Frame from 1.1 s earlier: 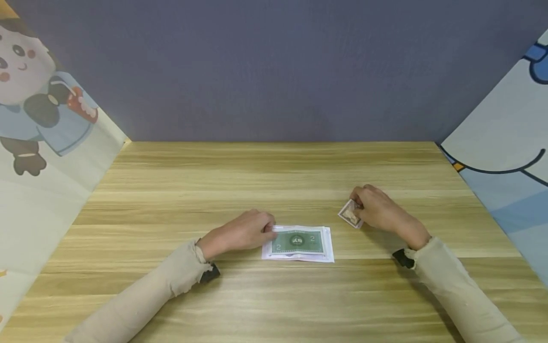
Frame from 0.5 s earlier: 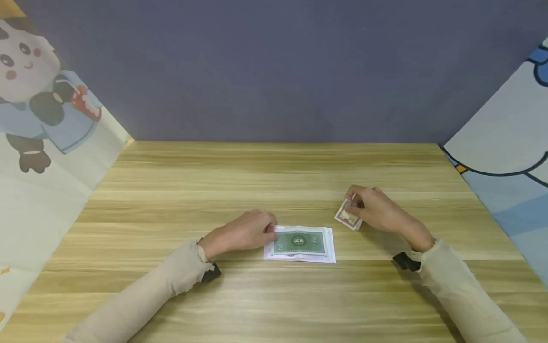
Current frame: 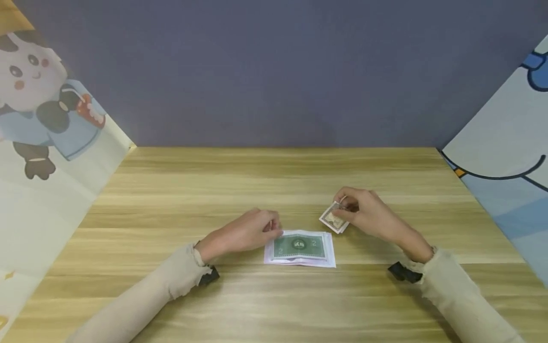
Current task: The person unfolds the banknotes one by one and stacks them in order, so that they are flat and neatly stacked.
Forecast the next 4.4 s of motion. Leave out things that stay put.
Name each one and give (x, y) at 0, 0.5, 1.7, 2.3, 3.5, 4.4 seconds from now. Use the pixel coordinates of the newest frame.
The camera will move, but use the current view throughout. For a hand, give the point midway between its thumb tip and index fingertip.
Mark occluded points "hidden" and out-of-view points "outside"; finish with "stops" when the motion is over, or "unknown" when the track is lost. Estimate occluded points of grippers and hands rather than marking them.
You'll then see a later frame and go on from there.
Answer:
tan banknote: (335, 218) (308, 225) (301, 230) (297, 231) (297, 235) (297, 235)
left hand: (282, 237) (295, 227) (290, 235) (287, 234) (276, 236) (273, 241)
right hand: (336, 212) (315, 219) (302, 220) (294, 224) (319, 232) (322, 237)

